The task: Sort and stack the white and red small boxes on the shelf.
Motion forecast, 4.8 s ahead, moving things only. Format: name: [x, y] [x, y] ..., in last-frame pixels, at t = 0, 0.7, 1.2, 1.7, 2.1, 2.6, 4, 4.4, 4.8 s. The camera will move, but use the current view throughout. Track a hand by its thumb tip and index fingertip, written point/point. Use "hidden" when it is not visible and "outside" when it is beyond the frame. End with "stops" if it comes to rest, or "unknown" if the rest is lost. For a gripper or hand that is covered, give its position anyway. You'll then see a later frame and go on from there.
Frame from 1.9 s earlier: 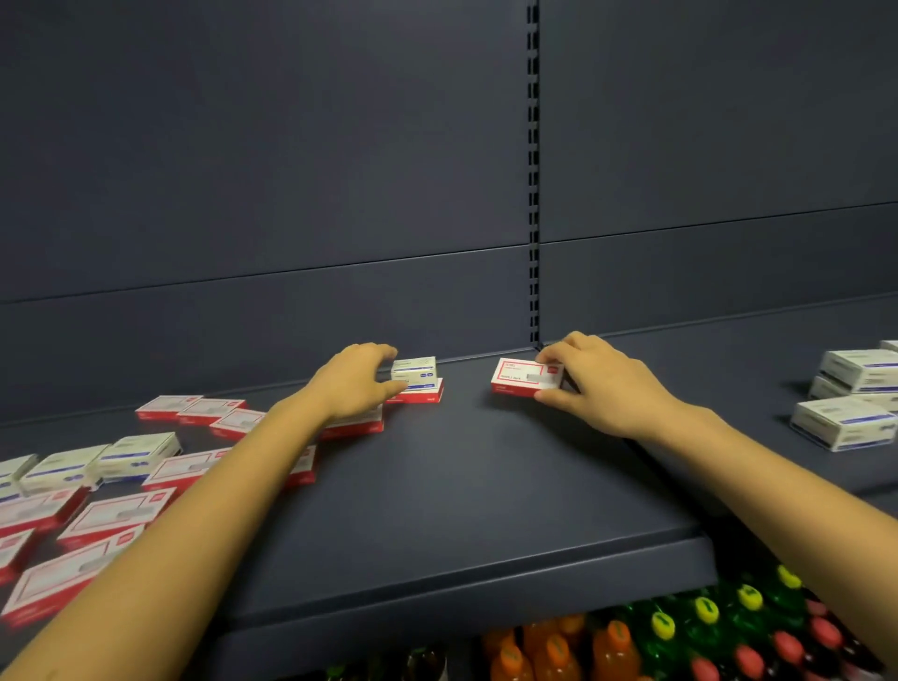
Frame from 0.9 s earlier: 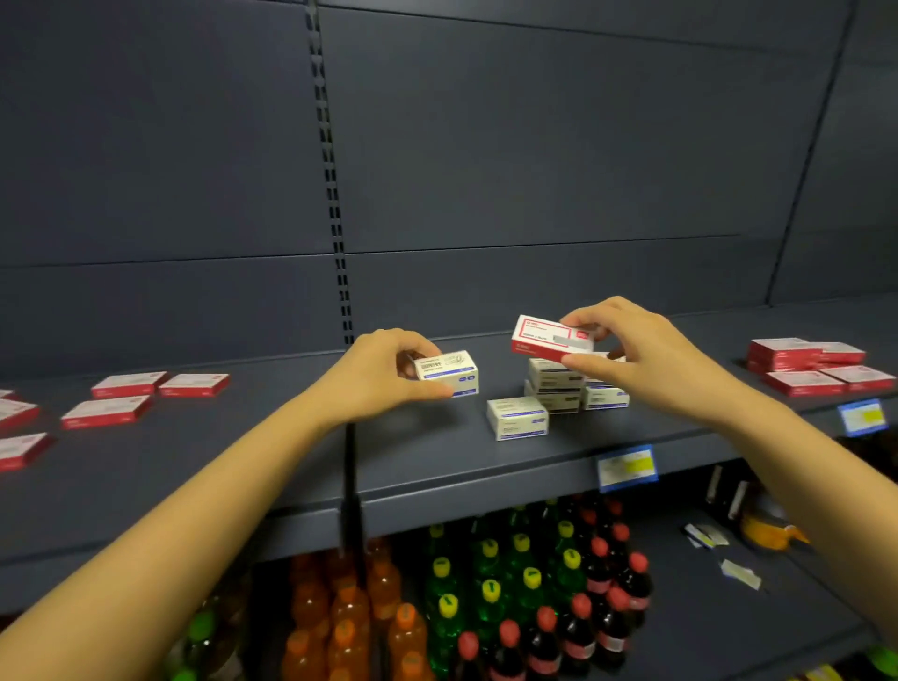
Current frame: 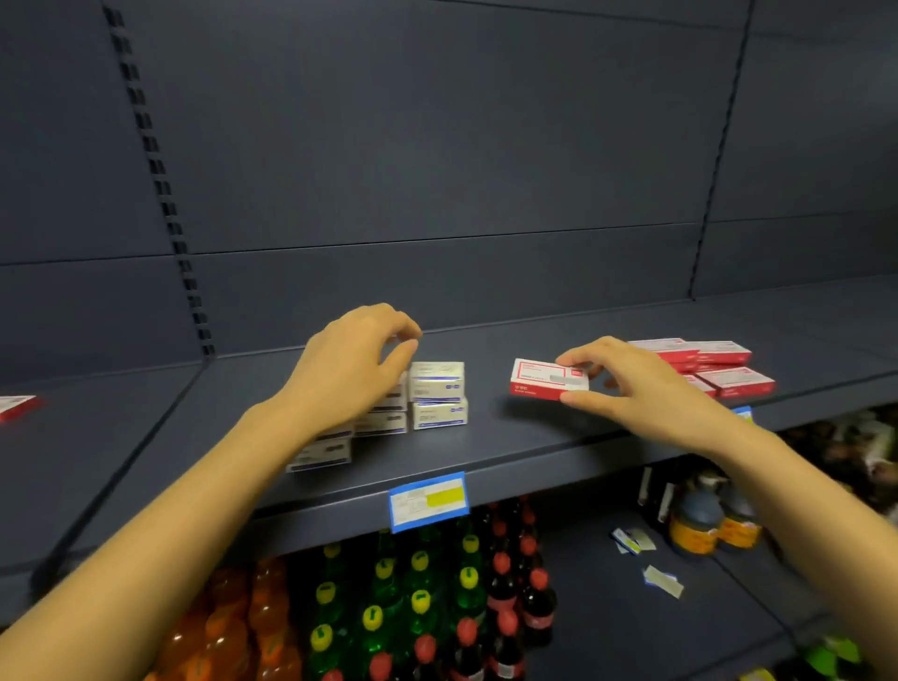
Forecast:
red and white box: [549, 379] [687, 381] hidden hidden hidden hidden hidden [685, 382] [685, 382]
red and white box: outside outside outside outside outside outside outside [158, 501] [522, 516]
red and white box: outside outside outside outside outside outside outside outside [327, 501]
left hand: [413, 335]/[421, 328] [579, 346]/[559, 339] [473, 379]/[445, 372] outside outside outside outside outside [316, 532]/[338, 469]
right hand: [558, 394]/[551, 359] [711, 385]/[706, 372] [597, 369]/[576, 357] [235, 466]/[211, 446] outside outside outside [145, 522]/[190, 460] [529, 540]/[538, 474]

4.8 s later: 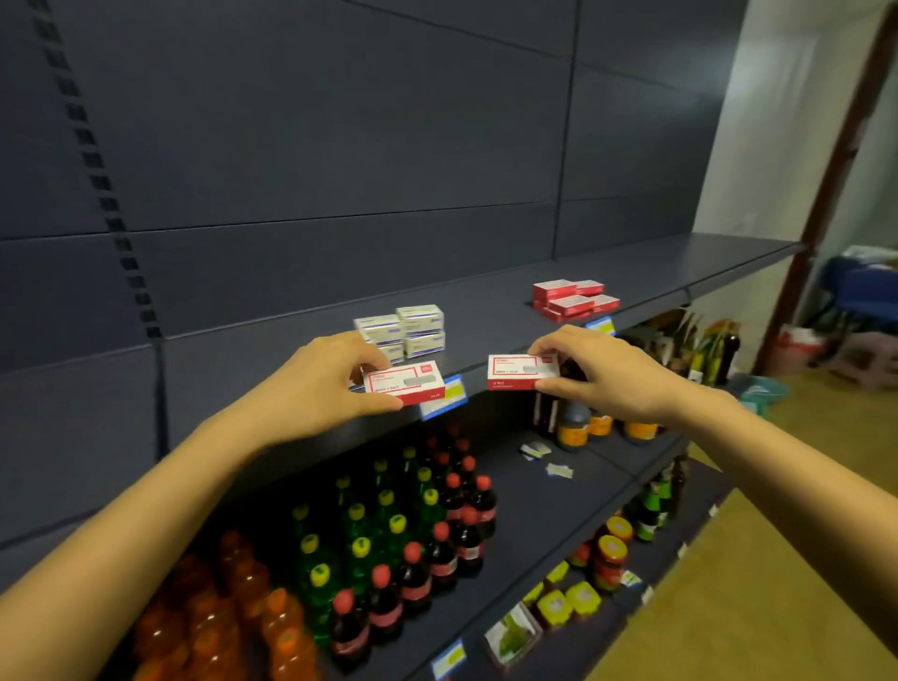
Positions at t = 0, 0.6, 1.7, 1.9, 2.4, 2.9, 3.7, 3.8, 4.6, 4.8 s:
red and white box: [522, 369] [628, 312] [608, 289] hidden hidden hidden hidden hidden hidden hidden
red and white box: [404, 382] [561, 301] [574, 294] stops
left hand: [407, 398]/[399, 366] [564, 309]/[551, 293] [570, 281]/[548, 272] [552, 285]/[526, 277] [434, 358]/[382, 354] outside outside outside outside outside
right hand: [531, 378]/[524, 347] [638, 315]/[629, 293] [610, 279]/[593, 264] [585, 270]/[566, 257] [472, 328]/[440, 311] [146, 432]/[96, 405] outside outside outside outside

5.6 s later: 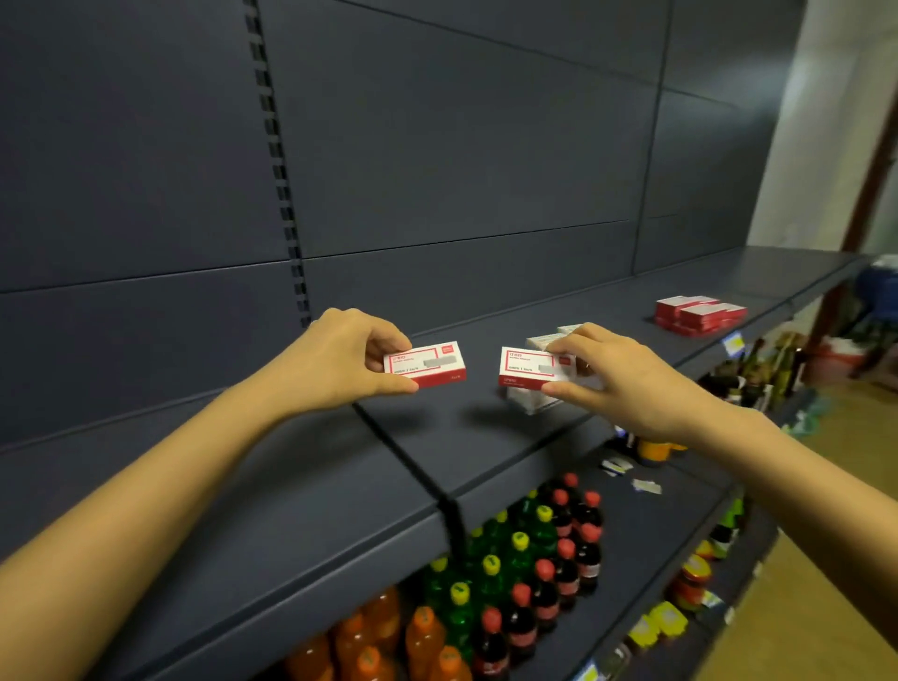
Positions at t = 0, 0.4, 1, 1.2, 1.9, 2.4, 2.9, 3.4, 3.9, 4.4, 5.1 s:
red and white box: [535, 368] [723, 362] [781, 323] [771, 299] [708, 287] [703, 295] stops
red and white box: [425, 364] [626, 354] [706, 301] [702, 286] [673, 294] stops
left hand: [420, 389]/[417, 350] [631, 374]/[613, 335] [716, 312]/[693, 292] [711, 294]/[690, 279] [683, 296]/[662, 291] [659, 279]/[638, 278] [628, 351]/[597, 350] [469, 638]/[380, 658] unknown
right hand: [539, 383]/[539, 344] [732, 374]/[713, 334] [788, 330]/[773, 305] [778, 305]/[764, 284] [713, 291]/[696, 280] [694, 278]/[669, 264] [645, 320]/[618, 312] [475, 489]/[412, 473] outside outside outside

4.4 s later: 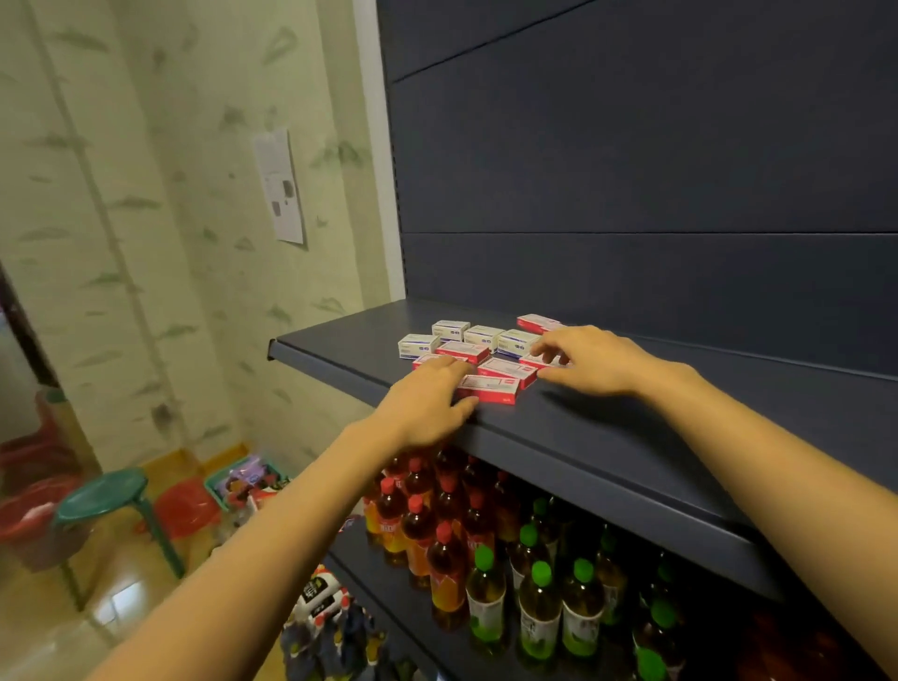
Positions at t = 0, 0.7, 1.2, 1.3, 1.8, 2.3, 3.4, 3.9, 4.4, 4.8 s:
red and white box: [487, 388] [454, 331] [529, 336] [572, 347] outside hidden hidden hidden hidden hidden
red and white box: [508, 371] [503, 370] [604, 385] [665, 406] hidden hidden hidden hidden hidden hidden
left hand: [477, 394]/[473, 363] [440, 338]/[448, 315] [512, 345]/[520, 321] [551, 356]/[560, 329] outside unknown
right hand: [531, 368]/[526, 349] [493, 378]/[521, 365] [589, 394]/[624, 375] [648, 414]/[692, 392] unknown

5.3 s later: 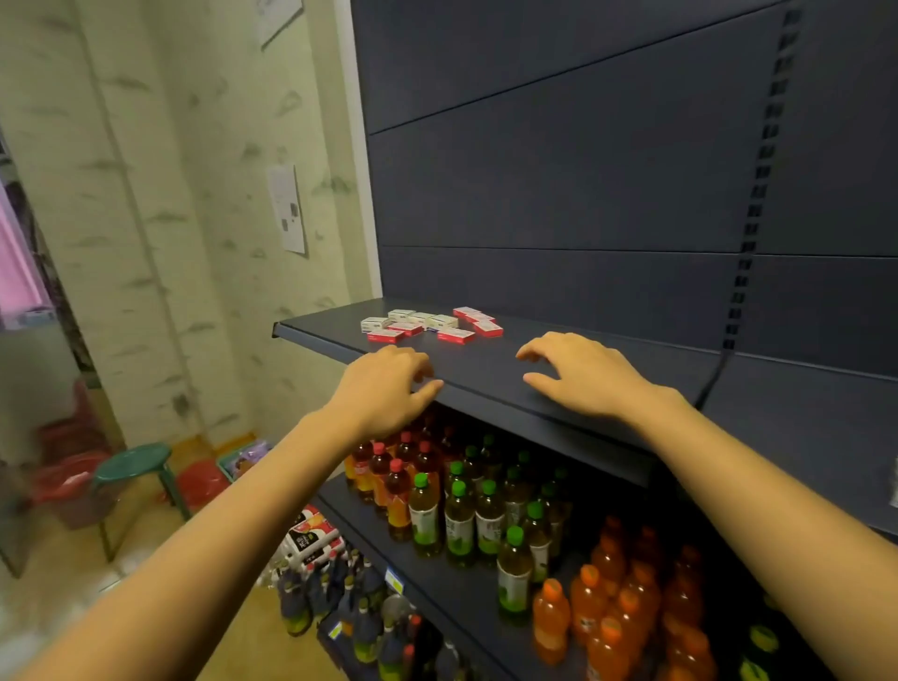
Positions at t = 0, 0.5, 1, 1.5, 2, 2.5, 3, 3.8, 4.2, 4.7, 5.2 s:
red and white box: [386, 336] [386, 336] [382, 333] [392, 338] [440, 342] [584, 386] outside hidden hidden hidden hidden
red and white box: [456, 334] [456, 334] [451, 333] [449, 323] [480, 352] [681, 451] outside hidden hidden hidden hidden
left hand: [443, 373]/[431, 367] [374, 343]/[369, 342] [372, 328]/[373, 320] [382, 338]/[395, 325] [426, 342]/[441, 328] [564, 394]/[587, 373] outside unknown
right hand: [521, 366]/[512, 344] [441, 329]/[447, 318] [445, 336]/[464, 334] [440, 324]/[456, 307] [468, 354]/[492, 337] [660, 455]/[705, 433] outside unknown

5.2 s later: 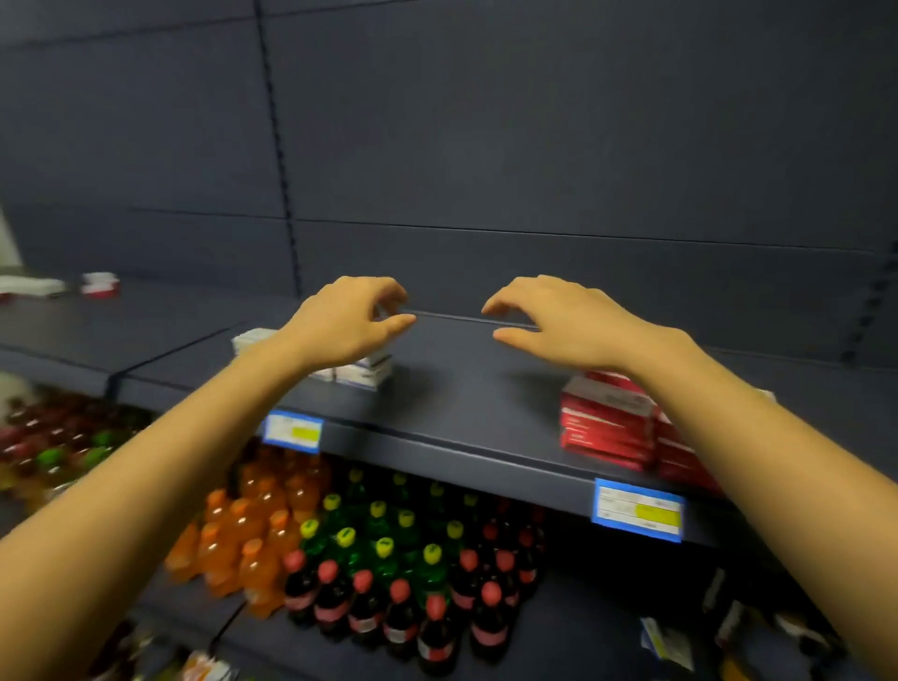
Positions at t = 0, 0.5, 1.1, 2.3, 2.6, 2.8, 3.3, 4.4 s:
red and white box: [98, 289] [98, 289] [98, 289] [95, 287] [98, 279] [98, 275] [117, 282] [246, 439]
red and white box: [101, 280] [101, 280] [101, 280] [101, 280] [102, 280] [123, 286] [135, 269] [258, 357]
left hand: [417, 313]/[408, 293] [77, 348]/[70, 334] outside [30, 261]/[40, 261] [75, 267]/[95, 263] [93, 280]/[122, 270] [107, 270]/[129, 259] [199, 363]/[244, 333]
right hand: [491, 323]/[477, 301] [202, 332]/[203, 311] [17, 323]/[34, 311] [81, 292]/[120, 288] [88, 280]/[118, 269] [87, 275]/[118, 265] [106, 284]/[138, 273] [224, 450]/[284, 418]

